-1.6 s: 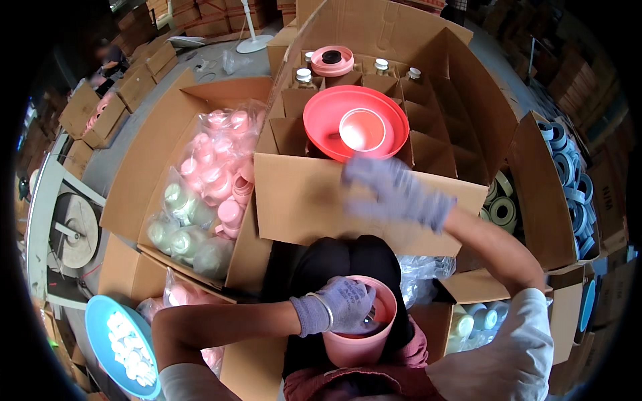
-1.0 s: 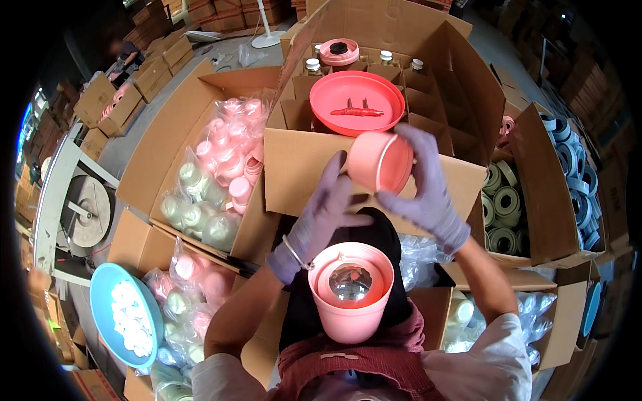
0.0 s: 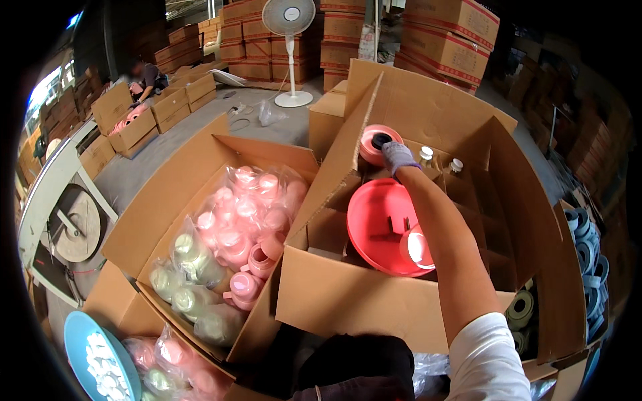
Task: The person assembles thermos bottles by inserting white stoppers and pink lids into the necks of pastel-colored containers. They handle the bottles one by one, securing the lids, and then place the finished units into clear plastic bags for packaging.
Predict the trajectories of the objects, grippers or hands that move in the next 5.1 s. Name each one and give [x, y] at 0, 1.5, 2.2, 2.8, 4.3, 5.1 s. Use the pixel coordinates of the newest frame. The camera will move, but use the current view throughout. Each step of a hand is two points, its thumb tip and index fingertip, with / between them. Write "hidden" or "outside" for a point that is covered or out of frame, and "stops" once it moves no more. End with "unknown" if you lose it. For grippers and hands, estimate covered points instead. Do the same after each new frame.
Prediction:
pink thermos base with black plug: [379, 144] outside outside outside outside outside
left hand: outside/[402, 396] [379, 387]/[375, 347] outside/[455, 395] outside/[431, 392] outside outside
right hand: [386, 152]/[388, 150] [433, 372]/[412, 372] [440, 346]/[416, 330] [414, 352]/[396, 355] outside/[437, 400] [461, 388]/[439, 383]

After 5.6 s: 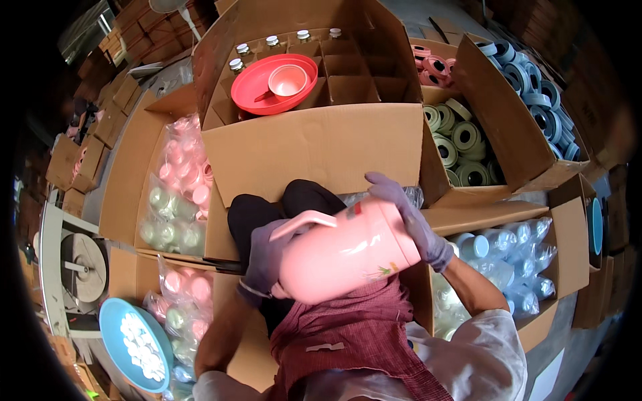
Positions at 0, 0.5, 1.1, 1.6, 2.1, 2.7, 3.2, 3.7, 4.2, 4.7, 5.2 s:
pink thermos body: [339, 255] [315, 235] [193, 145] [239, 146] [227, 151] [264, 255] [264, 255] [274, 204] [337, 268] [335, 259] [335, 259]
pink cup lid: [288, 81] [288, 81] [289, 81] [296, 168] [292, 191] hidden hidden [176, 212] [322, 190] [318, 195] [318, 195]
pink thermos base with black plug: [399, 233] [368, 202] [147, 132] [179, 141] [172, 127] [281, 220] [291, 238] [316, 212] hidden hidden hidden
red two-pronged wrench: [264, 96] [264, 96] [264, 96] [264, 96] [264, 96] [265, 76] [311, 235] [306, 125] [305, 74] [281, 93] [281, 93]
left hand: [305, 243]/[307, 230] [273, 224]/[272, 215] [213, 178]/[202, 161] [241, 185]/[257, 160] [228, 200]/[233, 178] [231, 248]/[230, 238] [243, 222]/[251, 222] [209, 200]/[203, 190] [310, 241]/[317, 221] [219, 157]/[219, 150] [208, 162]/[199, 152]
right hand: [389, 203]/[374, 185] [366, 230]/[342, 169] [298, 105]/[304, 84] [287, 152]/[292, 131] [291, 179]/[292, 169] [261, 88]/[266, 90] [305, 227]/[295, 226] [328, 189]/[324, 202] [308, 79]/[305, 71] [273, 143]/[259, 134] [270, 157]/[261, 148]

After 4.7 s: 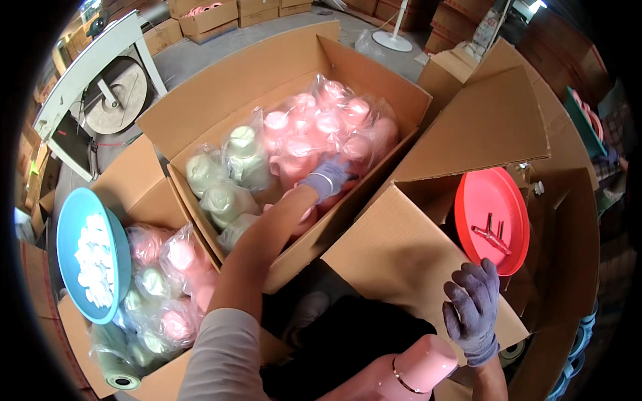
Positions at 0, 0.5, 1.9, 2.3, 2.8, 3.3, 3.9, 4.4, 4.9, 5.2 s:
pink thermos body: [369, 387] [369, 387] [369, 387] [369, 387] [369, 387] [352, 387] [221, 351] [161, 207] [163, 240] [163, 240]
pink cup lid: [426, 363] [426, 363] [426, 363] [426, 363] [426, 363] [400, 343] [131, 325] [153, 190] [161, 221] [161, 221]
clear plastic bag: [326, 160] [306, 155] [444, 245] [475, 266] [461, 338] [363, 388] [203, 369] [159, 199] [162, 228] [162, 228]
left hand: [345, 178]/[351, 170] [327, 164]/[328, 144] [413, 204]/[434, 186] [391, 279]/[396, 268] [375, 347]/[373, 334] outside [192, 339]/[204, 336] [167, 235]/[164, 236] [275, 308]/[273, 302] [343, 347]/[344, 336]
right hand: [450, 304]/[453, 287] [423, 292]/[427, 278] [437, 236]/[424, 225] [538, 221]/[525, 214] [457, 334]/[462, 326] outside outside/[321, 390] [342, 382]/[337, 371] [342, 376]/[339, 360] [346, 375]/[345, 360]

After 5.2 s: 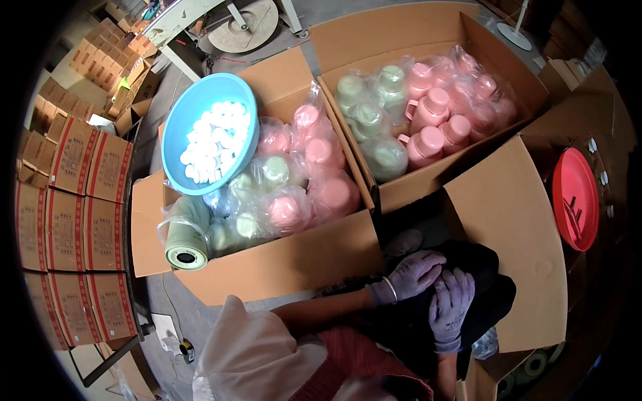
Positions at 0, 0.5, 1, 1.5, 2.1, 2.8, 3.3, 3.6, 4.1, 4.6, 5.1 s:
blue thermos body: hidden hidden hidden outside outside outside [521, 311] [480, 303] [457, 319] stops
blue cup lid: hidden hidden hidden outside outside outside outside [596, 330] [584, 225] stops
silver glass liner with white stopper: [568, 126] [568, 126] [568, 126] [568, 126] [568, 126] [568, 126] [568, 126] [568, 126] [568, 126] [574, 116] [591, 251]
left hand: [438, 270]/[443, 260] [431, 271]/[436, 257] [323, 190]/[313, 169] [446, 205]/[454, 186] [478, 268]/[492, 253] [498, 388]/[508, 377] [542, 246]/[542, 250] [509, 267]/[518, 265] [557, 155]/[564, 139] [548, 128]/[547, 104] [585, 161]/[595, 184]
right hand: [434, 295]/[439, 279] [435, 296]/[440, 278] [433, 300]/[439, 285] [419, 387]/[429, 387] outside unknown

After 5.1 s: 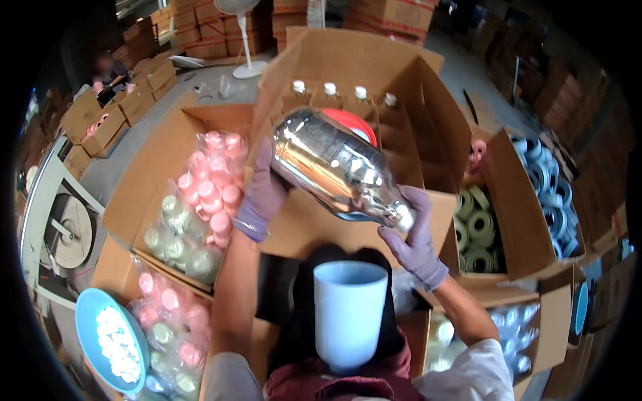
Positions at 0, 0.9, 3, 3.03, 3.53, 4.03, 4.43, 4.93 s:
blue thermos body: [349, 313] [305, 317] [359, 309] [362, 310] [346, 325] [346, 325] [346, 325] [344, 331]
silver glass liner with white stopper: [336, 168] [345, 306] hidden hidden [349, 296] [349, 296] [349, 296] hidden
blue thermos base with black plug: hidden hidden [554, 253] [554, 252] [495, 190] [355, 199] [377, 232] [345, 288]
left hand: [262, 141]/[301, 132] [317, 330]/[311, 283] [351, 280]/[354, 274] [352, 278]/[354, 272] [431, 231]/[434, 204] [354, 218]/[348, 195] [365, 275]/[374, 231] [332, 317]/[344, 284]
right hand: [385, 229]/[401, 194] [353, 356]/[347, 294] [546, 241]/[548, 242] [548, 241]/[550, 241] [528, 199]/[534, 190] [379, 232]/[375, 203] [374, 235]/[360, 233] [364, 268]/[345, 269]

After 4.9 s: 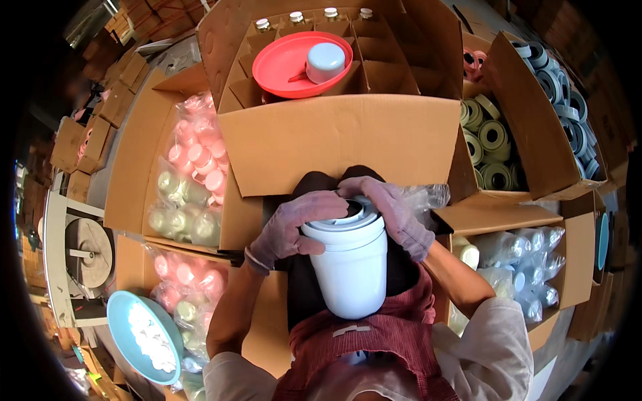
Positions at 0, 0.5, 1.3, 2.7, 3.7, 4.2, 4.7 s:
blue thermos body: [349, 269] [370, 277] [388, 247] [377, 233] [244, 135] [269, 116] [242, 136]
blue cup lid: [325, 62] [325, 62] [325, 62] [325, 62] [327, 59] [347, 160] [320, 204]
blue thermos base with black plug: [344, 217] [414, 251] [448, 251] [437, 231] [198, 77] [217, 80] [190, 82]
left hand: [331, 253]/[341, 212] [341, 230]/[345, 210] [375, 257]/[382, 244] [370, 247]/[376, 238] [259, 188]/[234, 163] [306, 162]/[281, 139] [273, 187]/[259, 167]
right hand: [363, 190]/[343, 194] [416, 286]/[407, 259] [434, 229]/[433, 208] [430, 220]/[425, 197] [325, 69]/[316, 41] [341, 187]/[346, 149] [333, 204]/[336, 154]

